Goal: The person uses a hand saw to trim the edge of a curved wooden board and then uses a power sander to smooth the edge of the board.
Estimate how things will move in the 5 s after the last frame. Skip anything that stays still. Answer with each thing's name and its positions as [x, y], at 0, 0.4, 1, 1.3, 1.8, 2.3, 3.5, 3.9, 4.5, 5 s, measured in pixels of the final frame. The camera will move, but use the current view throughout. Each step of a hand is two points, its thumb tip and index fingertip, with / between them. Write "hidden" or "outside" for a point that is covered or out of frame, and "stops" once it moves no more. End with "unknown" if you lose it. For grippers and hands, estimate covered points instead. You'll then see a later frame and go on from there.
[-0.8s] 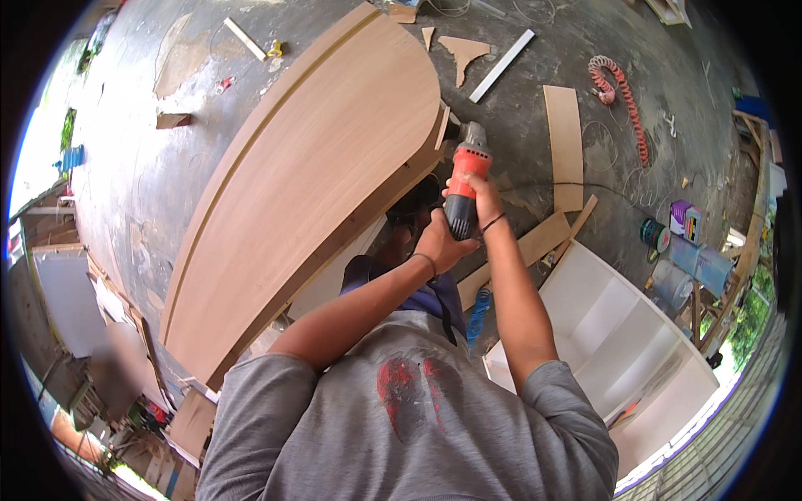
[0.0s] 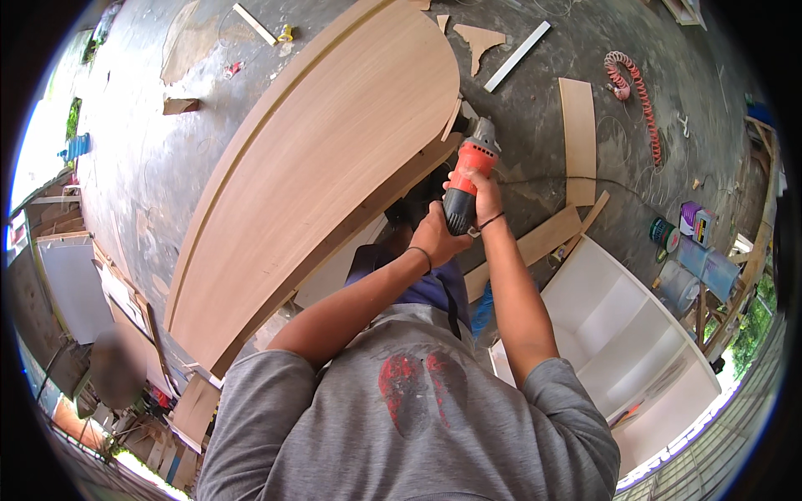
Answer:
orange angle grinder with sanding disc: [470, 170] [447, 190] [415, 215] [447, 199] [432, 197] [407, 214] [548, 172] [593, 124] [549, 60] [487, 31]
left hand: [470, 240]/[442, 216] [431, 259]/[411, 226] [395, 277]/[380, 241] [421, 261]/[407, 226] [413, 257]/[392, 226] [383, 273]/[369, 235] [523, 226]/[507, 190] [401, 58]/[405, 37] [399, 112]/[336, 130] [410, 106]/[347, 127]
right hand: [466, 169]/[461, 165] [438, 191]/[441, 181] [403, 215]/[414, 202] [437, 197]/[441, 188] [423, 194]/[429, 185] [395, 212]/[408, 199] [553, 164]/[546, 153] [599, 114]/[581, 115] [545, 59]/[537, 62] [481, 32]/[479, 38]

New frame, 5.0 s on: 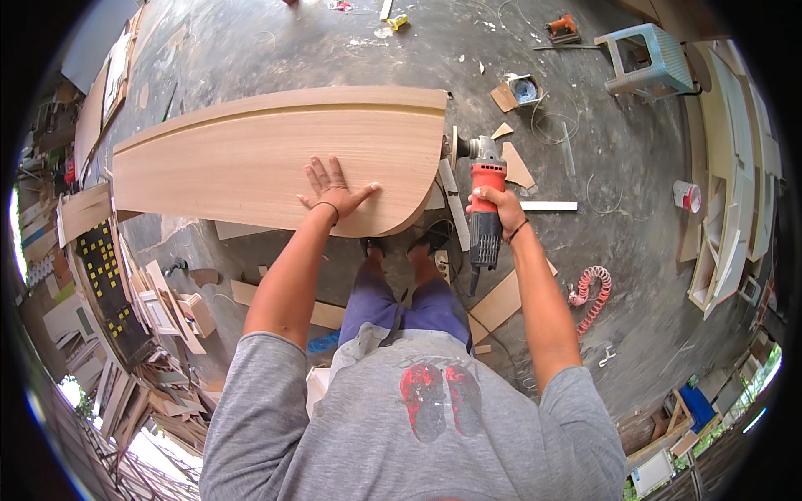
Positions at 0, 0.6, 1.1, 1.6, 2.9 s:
orange angle grinder with sanding disc: [486, 194] [481, 183] [480, 187] [472, 199] [463, 229]
right hand: [478, 192]/[476, 192] [473, 181]/[467, 185] [472, 183]/[470, 183] [463, 195]/[462, 194] [454, 228]/[456, 222]

